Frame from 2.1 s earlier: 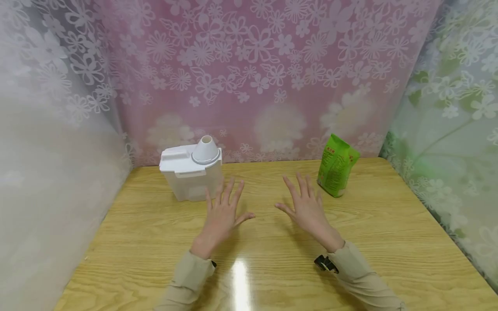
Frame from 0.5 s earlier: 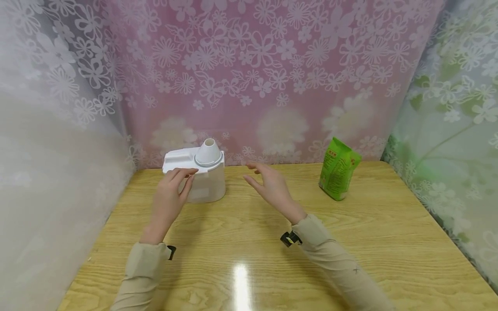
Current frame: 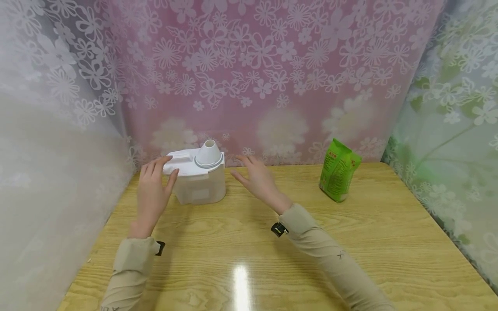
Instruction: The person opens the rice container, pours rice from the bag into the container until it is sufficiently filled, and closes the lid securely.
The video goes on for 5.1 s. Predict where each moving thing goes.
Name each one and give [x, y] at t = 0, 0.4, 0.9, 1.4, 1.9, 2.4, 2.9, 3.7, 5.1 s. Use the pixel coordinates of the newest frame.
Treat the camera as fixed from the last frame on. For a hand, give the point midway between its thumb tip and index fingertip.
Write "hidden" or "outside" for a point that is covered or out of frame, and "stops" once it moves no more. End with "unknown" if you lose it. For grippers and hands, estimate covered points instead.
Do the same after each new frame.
clear plastic rice container with white lid: [197, 175] [197, 175] [197, 175] [197, 174] [199, 176] [202, 178] [204, 179] [207, 181] [213, 185]
left hand: [181, 164] [176, 162] [176, 165] [176, 165] [179, 167] [181, 169] [184, 170] [186, 172] [193, 175]
right hand: [238, 164] [227, 160] [222, 158] [222, 158] [225, 160] [227, 163] [230, 166] [233, 167] [240, 171]

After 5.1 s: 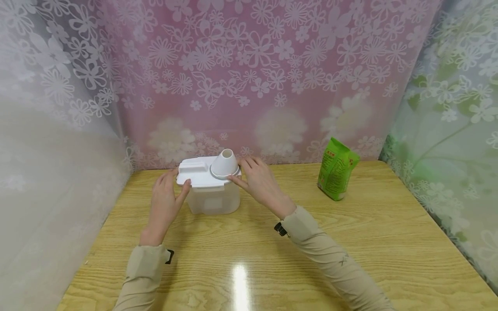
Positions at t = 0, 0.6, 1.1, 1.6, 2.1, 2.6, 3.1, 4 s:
clear plastic rice container with white lid: [211, 185] [215, 186] [218, 186] [221, 187] [223, 188] [226, 189] [229, 190] [236, 191]
left hand: [190, 175] [195, 176] [197, 177] [200, 177] [203, 179] [205, 179] [209, 180] [216, 181]
right hand: [238, 171] [242, 172] [246, 173] [249, 174] [251, 175] [255, 175] [259, 176] [266, 178]

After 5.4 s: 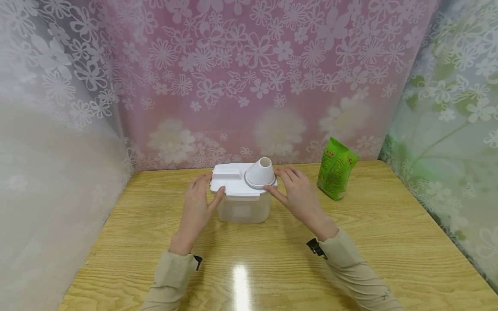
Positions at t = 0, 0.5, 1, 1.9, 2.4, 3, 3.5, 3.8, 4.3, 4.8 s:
clear plastic rice container with white lid: [244, 193] [248, 193] [251, 194] [259, 196] [263, 197] stops
left hand: [224, 181] [229, 181] [231, 181] [240, 184] [244, 186] [245, 187] [245, 189] [244, 190] [244, 190] [238, 186]
right hand: [275, 180] [279, 181] [282, 181] [291, 183] [295, 184] [298, 186] [298, 187] [295, 187] stops

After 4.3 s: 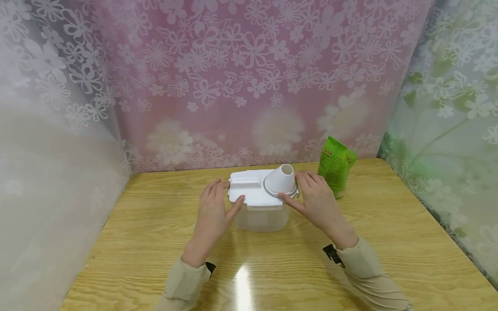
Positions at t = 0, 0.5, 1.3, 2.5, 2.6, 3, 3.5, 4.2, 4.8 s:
left hand: [242, 191] [236, 186] [235, 182] [236, 188] [236, 188] [236, 189] [236, 189] [236, 187] [233, 185]

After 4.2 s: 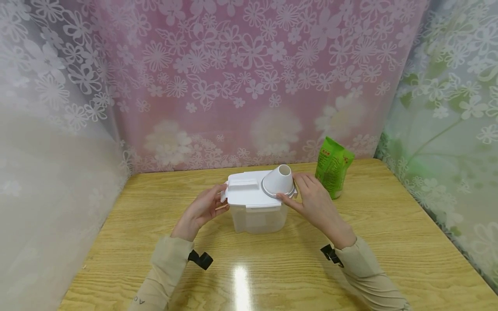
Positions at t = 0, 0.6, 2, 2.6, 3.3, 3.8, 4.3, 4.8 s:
left hand: [235, 187] [231, 185] [257, 185] [265, 188] stops
right hand: [289, 186] [289, 186] [289, 186] [290, 186] [289, 185] [291, 185] [304, 176] [301, 186]

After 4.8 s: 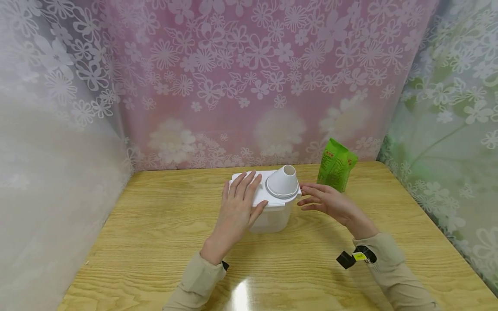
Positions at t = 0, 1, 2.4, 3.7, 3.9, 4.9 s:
right hand: [305, 187] [304, 188] [304, 188] [295, 188] stops

